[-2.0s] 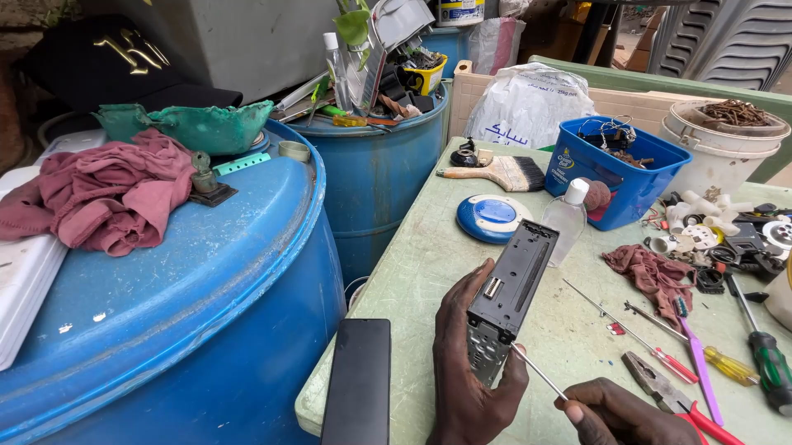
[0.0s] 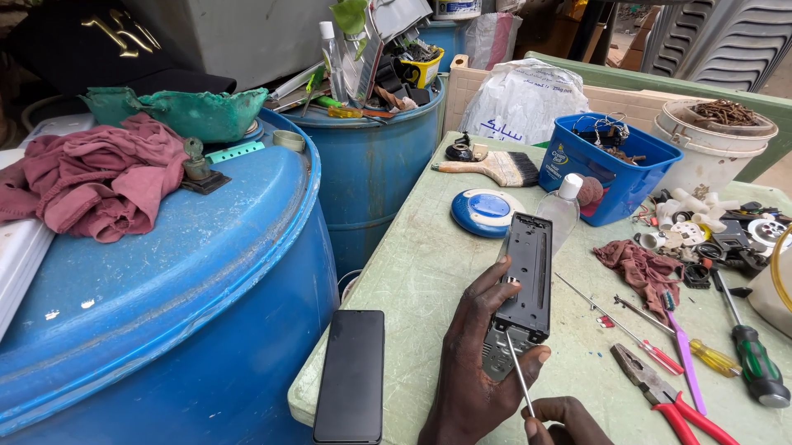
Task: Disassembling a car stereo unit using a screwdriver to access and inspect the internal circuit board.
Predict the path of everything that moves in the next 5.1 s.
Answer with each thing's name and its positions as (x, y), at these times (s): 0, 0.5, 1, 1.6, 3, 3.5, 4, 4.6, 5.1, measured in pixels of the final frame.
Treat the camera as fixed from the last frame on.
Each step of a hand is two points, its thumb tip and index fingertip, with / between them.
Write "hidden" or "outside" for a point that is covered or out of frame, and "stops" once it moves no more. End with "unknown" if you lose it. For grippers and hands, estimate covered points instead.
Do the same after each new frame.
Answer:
metal car stereo chassis: (510, 319) (506, 313) (500, 315) (502, 314) (520, 305) (520, 309) (514, 301) (499, 298) (526, 300)
black plastic stereo front panel: (526, 273) (525, 274) (520, 273) (520, 273) (529, 266) (527, 278) (513, 260) (502, 252) (521, 258)
clear-handled screwdriver: hidden hidden (527, 389) (532, 385) hidden hidden hidden (668, 329) (707, 330)
left hand: (543, 346)/(519, 288) (544, 346)/(520, 290) (542, 344)/(520, 291) (546, 348)/(513, 277) (551, 310)/(497, 258) (549, 313)/(497, 264) (514, 288)/(482, 243) (479, 277)/(447, 230) (526, 288)/(510, 221)

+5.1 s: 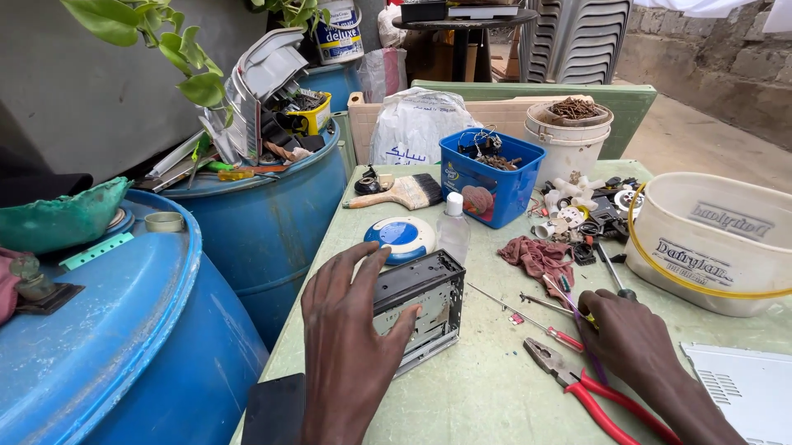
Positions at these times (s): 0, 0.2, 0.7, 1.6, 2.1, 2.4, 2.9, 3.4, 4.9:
black plastic stereo front panel: (406, 281) (420, 277) (427, 275) (409, 304) (410, 303) (411, 305) (408, 303) (409, 303) (412, 296)
clear-handled screwdriver: (572, 304) (600, 346) stops
long red-handled screwdriver: (535, 321) (535, 321) (543, 310) (545, 231) (539, 229) (524, 202) (501, 205) (497, 202) (504, 198)
left hand: (417, 308)/(387, 249) (445, 302)/(411, 242) (454, 292)/(427, 244) (469, 308)/(450, 261) (470, 308)/(453, 267) (471, 310)/(451, 267) (470, 310)/(447, 263) (469, 311)/(441, 264) (470, 308)/(431, 261)
right hand: (578, 316)/(589, 320) (552, 332)/(561, 327) (554, 320)/(557, 318) (570, 190)/(570, 210) (565, 181)/(563, 206) (523, 156)/(544, 185) (516, 178)/(495, 187) (494, 164)/(501, 179) (519, 175)/(512, 180)

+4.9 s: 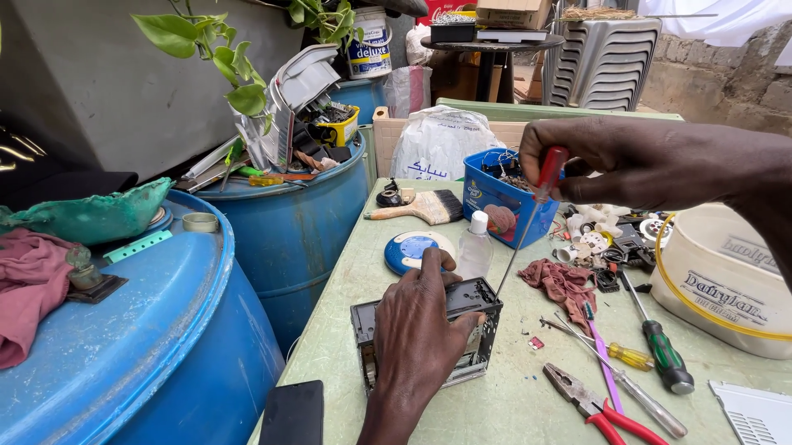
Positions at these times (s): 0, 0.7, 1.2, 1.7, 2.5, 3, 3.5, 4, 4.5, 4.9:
metal car stereo chassis: (428, 339) (433, 348) (434, 363) (420, 357) (437, 376) (434, 373) (450, 368) (449, 358) (429, 348) (429, 347)
black plastic stereo front panel: (431, 307) (439, 307) (445, 310) (409, 304) (447, 324) (447, 325) (447, 321) (431, 307) (402, 296) (408, 295)
clear-handled screwdriver: (620, 376) (620, 376) (620, 376) (620, 376) (620, 376) (620, 376) (620, 376) (590, 345) (603, 337) (530, 366)
long red-handled screwdriver: (532, 215) (637, 163) (549, 371) (519, 367) (553, 390) (555, 394) (707, 401) (617, 330) stops
left hand: (488, 323)/(452, 273) (484, 330)/(457, 275) (465, 338)/(447, 275) (424, 329)/(417, 273) (503, 370)/(510, 324) (513, 384)/(515, 335) (496, 368)/(505, 320) (466, 340)/(474, 301) (434, 325)/(445, 286) (439, 323)/(448, 282)
right hand: (546, 193)/(538, 198) (627, 119)/(629, 162) (466, 387)/(471, 334) (443, 382)/(455, 322) (469, 402)/(479, 348) (472, 408)/(480, 363) (607, 297)/(594, 291) (589, 341)/(609, 347) (609, 346)/(628, 374) (526, 385)/(530, 412)

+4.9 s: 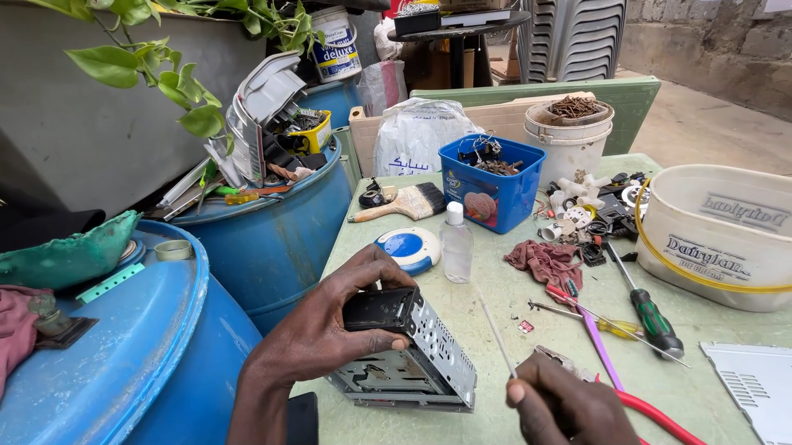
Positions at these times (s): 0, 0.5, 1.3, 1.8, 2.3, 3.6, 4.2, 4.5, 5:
metal car stereo chassis: (402, 361) (399, 362) (422, 361) (414, 356) (410, 358) (415, 359) (417, 362) stops
black plastic stereo front panel: (376, 310) (377, 311) (436, 289) (432, 289) (425, 296) (431, 294) (430, 298) stops
clear-handled screwdriver: (510, 366) (460, 379) (491, 380) (487, 399) (539, 364) (597, 394) stops
left hand: (409, 336)/(417, 291) (412, 339)/(417, 295) (477, 315)/(479, 267) (474, 317)/(477, 273) (470, 325)/(474, 282) (475, 324)/(476, 281) stops
right hand: (513, 382)/(520, 409) (460, 394)/(457, 419) (484, 365)/(472, 385) (484, 369)/(477, 397) (552, 372)/(567, 388) outside (533, 305)/(530, 311) (531, 298)/(527, 299) (462, 348)/(454, 305)

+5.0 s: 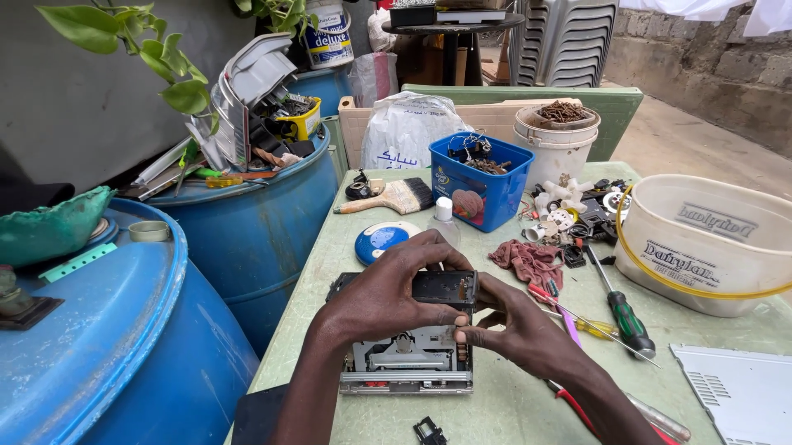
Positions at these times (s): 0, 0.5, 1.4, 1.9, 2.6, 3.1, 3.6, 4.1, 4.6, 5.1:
metal car stereo chassis: (407, 351) (407, 339) (414, 347) (413, 348) (414, 344) (407, 351) (420, 383) (420, 390) (411, 393) (410, 393)
black plastic stereo front panel: (421, 288) (350, 233) (302, 271) (332, 285) stops
left hand: (468, 315)/(471, 273) (382, 229)/(384, 182) (280, 213)/(294, 211) (315, 239)/(313, 249) (311, 272)/(314, 257) (344, 341)/(330, 315) (391, 405)/(343, 354) (406, 413)/(353, 374) stops
right hand: (450, 335)/(443, 293) (457, 341)/(454, 283) (468, 357)/(460, 300) (467, 359)/(458, 305) (465, 355)/(459, 299) (464, 361)/(466, 296) (461, 405)/(459, 342) (460, 420)/(456, 343) (458, 415)/(447, 368) (456, 415)/(445, 369)

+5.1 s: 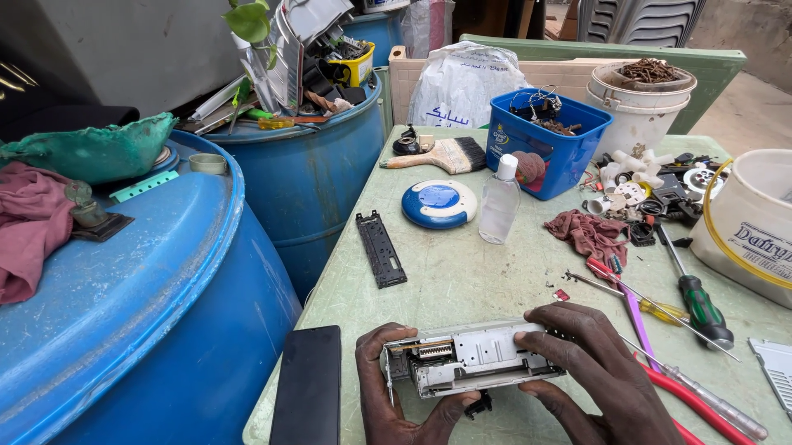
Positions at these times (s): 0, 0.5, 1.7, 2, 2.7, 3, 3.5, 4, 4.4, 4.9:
metal car stereo chassis: (473, 360) (474, 361) (467, 313) stops
small black and metal bracket: (479, 403) (479, 403) (493, 400) (536, 390) (546, 395) (546, 398) (560, 390) (567, 387) stops
left hand: (472, 383)/(412, 333) (472, 384)/(413, 333) (453, 308)/(403, 273) (452, 314)/(385, 269) (461, 362)/(380, 301) (522, 398)/(515, 363) (560, 404)/(550, 366) (570, 403)/(555, 367) (571, 399)/(553, 363) (573, 396)/(552, 366)
right hand: (526, 389)/(517, 340) (528, 388)/(517, 338) (497, 419)/(491, 397) (552, 406)/(530, 382) (563, 398)/(532, 386) (567, 398)/(546, 395) (568, 404)/(551, 383) (568, 420)/(558, 389) (584, 420)/(581, 387) (579, 420)/(564, 367)

